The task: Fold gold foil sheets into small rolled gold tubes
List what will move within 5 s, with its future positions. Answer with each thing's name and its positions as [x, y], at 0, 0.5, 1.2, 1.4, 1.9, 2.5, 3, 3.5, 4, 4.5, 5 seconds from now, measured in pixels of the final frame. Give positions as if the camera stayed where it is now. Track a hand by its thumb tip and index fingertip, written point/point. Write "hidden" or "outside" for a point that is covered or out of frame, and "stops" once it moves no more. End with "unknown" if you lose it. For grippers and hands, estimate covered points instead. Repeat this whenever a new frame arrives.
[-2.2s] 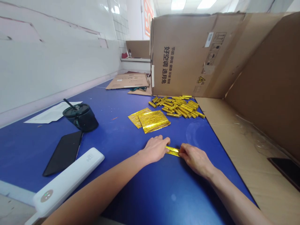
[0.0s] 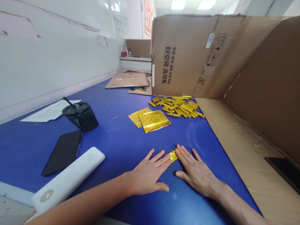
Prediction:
folded gold foil strip: [172, 156] [174, 155] [174, 156] [174, 156] [174, 155] [176, 157] [175, 157] [176, 149] [173, 149] stops
left hand: [171, 192]/[174, 161] [179, 188]/[177, 160] [174, 187]/[174, 160] [176, 187]/[174, 159] [176, 188]/[174, 160] [182, 187]/[177, 158] unknown

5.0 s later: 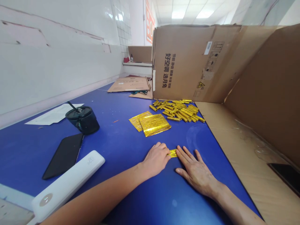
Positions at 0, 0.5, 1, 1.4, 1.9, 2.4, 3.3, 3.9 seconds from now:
folded gold foil strip: [172, 153] [171, 154] [171, 154] [172, 154] [174, 154] [175, 152] [172, 151] [166, 145]
left hand: [171, 156]/[170, 156] [171, 156]/[169, 157] [169, 154]/[169, 158] [168, 154]/[169, 158] [169, 157]/[171, 159] [169, 154]/[169, 157] [168, 153]/[165, 150] [162, 140]/[162, 140]
right hand: [176, 169]/[175, 151] [176, 178]/[173, 153] [175, 177]/[171, 153] [177, 175]/[172, 154] [181, 168]/[178, 153] [181, 152]/[180, 154] [180, 150]/[180, 148] [170, 149]/[174, 156]

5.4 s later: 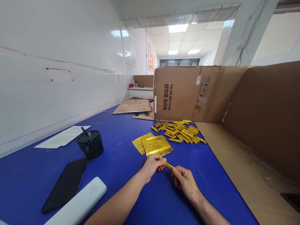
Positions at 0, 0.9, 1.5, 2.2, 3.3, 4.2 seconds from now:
folded gold foil strip: [168, 166] [173, 170] [172, 174] [170, 169] [168, 165] [169, 166]
left hand: [169, 159]/[165, 165] [169, 168]/[170, 175] [171, 171]/[169, 179] [169, 161]/[163, 169] [172, 163]/[168, 165] [170, 160]/[169, 165]
right hand: [173, 167]/[173, 177] [178, 162]/[176, 176] [174, 168]/[177, 180] [176, 166]/[175, 179] [172, 169]/[173, 179] [171, 169]/[172, 181]

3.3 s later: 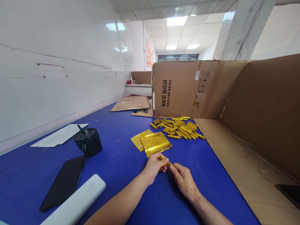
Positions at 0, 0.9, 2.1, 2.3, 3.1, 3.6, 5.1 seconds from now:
left hand: [171, 159]/[167, 161] [168, 156]/[167, 161] [167, 158]/[166, 162] [166, 156]/[164, 161] [167, 158]/[165, 164] [164, 152]/[161, 159] [171, 158]/[168, 167]

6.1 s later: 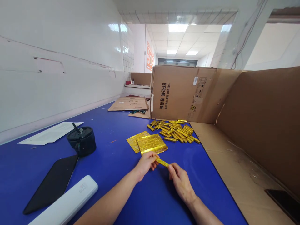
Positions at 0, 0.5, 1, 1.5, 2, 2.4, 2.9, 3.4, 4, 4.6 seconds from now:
folded gold foil strip: [162, 162] [166, 169] [163, 164] [163, 164] [164, 169] [163, 165] [164, 166] [163, 165] [164, 167] [165, 169]
left hand: [159, 156]/[159, 158] [166, 166]/[165, 170] [161, 156]/[159, 160] [162, 159]/[161, 157] [166, 162]/[163, 167] [160, 155]/[160, 163] [162, 161]/[161, 166] [161, 160]/[160, 167] [164, 163]/[164, 162] [167, 166]/[165, 168]
right hand: [169, 165]/[168, 174] [165, 169]/[166, 176] [167, 168]/[170, 180] [168, 167]/[167, 175] [165, 170]/[167, 181] [167, 171]/[168, 179] [169, 168]/[167, 172] [167, 169]/[170, 181] [167, 170]/[167, 177] [167, 170]/[166, 174]

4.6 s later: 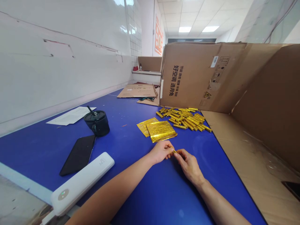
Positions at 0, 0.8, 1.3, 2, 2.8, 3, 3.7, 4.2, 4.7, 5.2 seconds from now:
folded gold foil strip: [174, 152] [172, 148] [174, 150] [175, 151] [176, 149] [177, 149] stops
left hand: [176, 150]/[174, 151] [171, 142]/[170, 144] [169, 147]/[171, 140] [171, 149]/[173, 145] [167, 151]/[174, 149] [169, 152]/[177, 149] [173, 152]/[178, 146] [172, 148]/[177, 148] [172, 148]/[179, 148] [176, 153]/[182, 146]
right hand: [176, 153]/[174, 156] [175, 153]/[175, 160] [180, 148]/[179, 159] [181, 148]/[180, 156] [183, 147]/[184, 151] [185, 146]/[186, 150] [186, 146]/[188, 149] [186, 146]/[185, 147] [184, 147]/[183, 148] [184, 148]/[184, 149]

